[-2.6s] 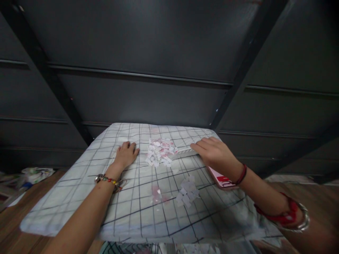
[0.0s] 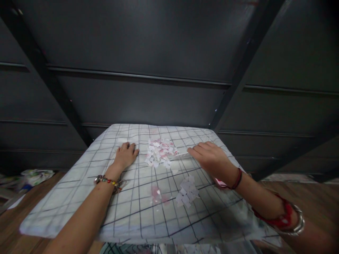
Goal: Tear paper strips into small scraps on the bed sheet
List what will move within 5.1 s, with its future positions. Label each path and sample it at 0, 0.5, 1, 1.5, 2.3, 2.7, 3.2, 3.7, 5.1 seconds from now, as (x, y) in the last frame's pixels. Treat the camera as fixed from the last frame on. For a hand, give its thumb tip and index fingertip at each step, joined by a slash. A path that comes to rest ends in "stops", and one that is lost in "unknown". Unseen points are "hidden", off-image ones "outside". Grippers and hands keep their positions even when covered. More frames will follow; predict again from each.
white plastic comb-like scraper: (180, 156) (180, 156) (180, 158) (183, 157) (188, 163) (179, 160) (181, 158) (183, 157) (179, 160)
right hand: (197, 151)/(193, 156) (198, 151)/(193, 156) (198, 153)/(193, 158) (203, 151)/(197, 157) (206, 156)/(200, 163) (197, 154)/(193, 160) (200, 153)/(194, 158) (201, 152)/(195, 157) (196, 154)/(193, 160)

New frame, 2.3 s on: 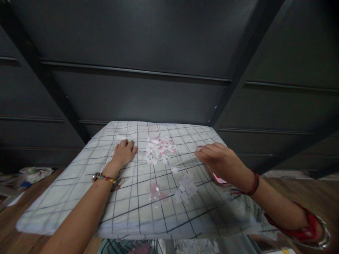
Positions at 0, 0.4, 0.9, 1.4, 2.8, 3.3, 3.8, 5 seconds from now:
white plastic comb-like scraper: (186, 160) (178, 158) (180, 156) (181, 154) (177, 157) (178, 155) (176, 159) (178, 163)
right hand: (204, 153)/(198, 160) (195, 151)/(191, 157) (199, 150)/(192, 155) (199, 149)/(193, 154) (194, 151)/(191, 157) (194, 149)/(192, 155) (191, 151)/(189, 157) (193, 152)/(188, 157)

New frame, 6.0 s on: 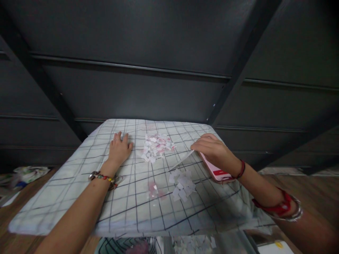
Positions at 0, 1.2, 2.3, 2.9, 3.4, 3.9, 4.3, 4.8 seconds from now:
white plastic comb-like scraper: (182, 161) (193, 180) (181, 153) (177, 152) (180, 159) (183, 172) (188, 179) (185, 169)
left hand: (131, 143)/(128, 135) (134, 146)/(130, 140) (127, 167)/(127, 158) stops
right hand: (197, 148)/(189, 153) (206, 161)/(199, 169) (199, 145)/(187, 147) (193, 147)/(186, 149) (202, 155)/(192, 159) (205, 167)/(198, 176) (213, 173)/(204, 184) (210, 162)/(198, 168)

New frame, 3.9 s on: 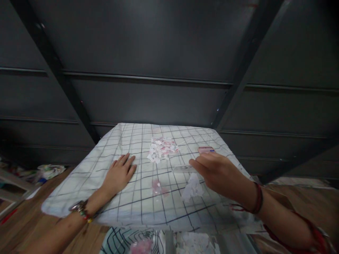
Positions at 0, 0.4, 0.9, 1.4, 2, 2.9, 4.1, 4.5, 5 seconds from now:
white plastic comb-like scraper: (183, 169) (186, 174) (184, 166) (179, 154) (179, 152) (182, 159) (182, 153) (177, 156) (172, 161)
right hand: (203, 164)/(196, 173) (208, 169)/(201, 179) (206, 160)/(196, 165) (195, 146)/(189, 150) (195, 146)/(189, 150) (196, 152)/(191, 156) (196, 145)/(188, 148) (192, 150)/(185, 151) (188, 155)/(180, 156)

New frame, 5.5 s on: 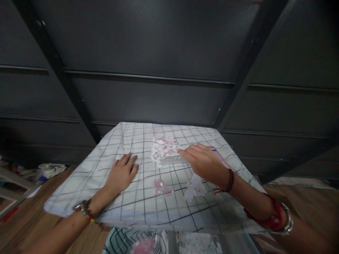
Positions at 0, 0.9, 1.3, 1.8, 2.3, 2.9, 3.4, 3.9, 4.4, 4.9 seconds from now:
white plastic comb-like scraper: (171, 159) (176, 155) (177, 158) (172, 160) (173, 157) (179, 162) (189, 164) (193, 167) (195, 168) (186, 154)
right hand: (189, 154)/(180, 156) (193, 151)/(185, 154) (195, 152)/(188, 157) (191, 153)/(183, 157) (193, 153)/(185, 158) (195, 154)/(188, 160) (203, 152)/(198, 158) (208, 153)/(201, 160) (210, 153)/(203, 159) (202, 145)/(194, 148)

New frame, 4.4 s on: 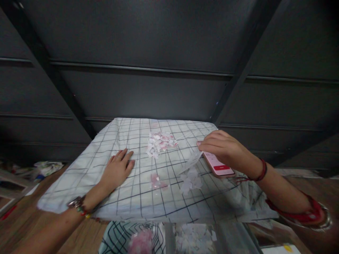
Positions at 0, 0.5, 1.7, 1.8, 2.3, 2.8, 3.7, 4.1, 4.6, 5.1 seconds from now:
white plastic comb-like scraper: (190, 162) (181, 149) (172, 150) (171, 148) (169, 147) (172, 144) (176, 147) (180, 151) (177, 150) (170, 150)
left hand: (133, 161)/(132, 153) (133, 161)/(132, 153) (132, 161)/(132, 153) (132, 161)/(132, 153) (132, 161)/(132, 153) (132, 161)/(132, 153) (136, 140)/(134, 138) stops
right hand: (205, 147)/(198, 153) (197, 139)/(189, 142) (188, 146)/(182, 147) (187, 143)/(181, 144) (185, 141)/(178, 143) (189, 137)/(180, 140) (191, 140)/(184, 146) (194, 139)/(187, 145) (193, 140)/(184, 145) (185, 144)/(178, 147)

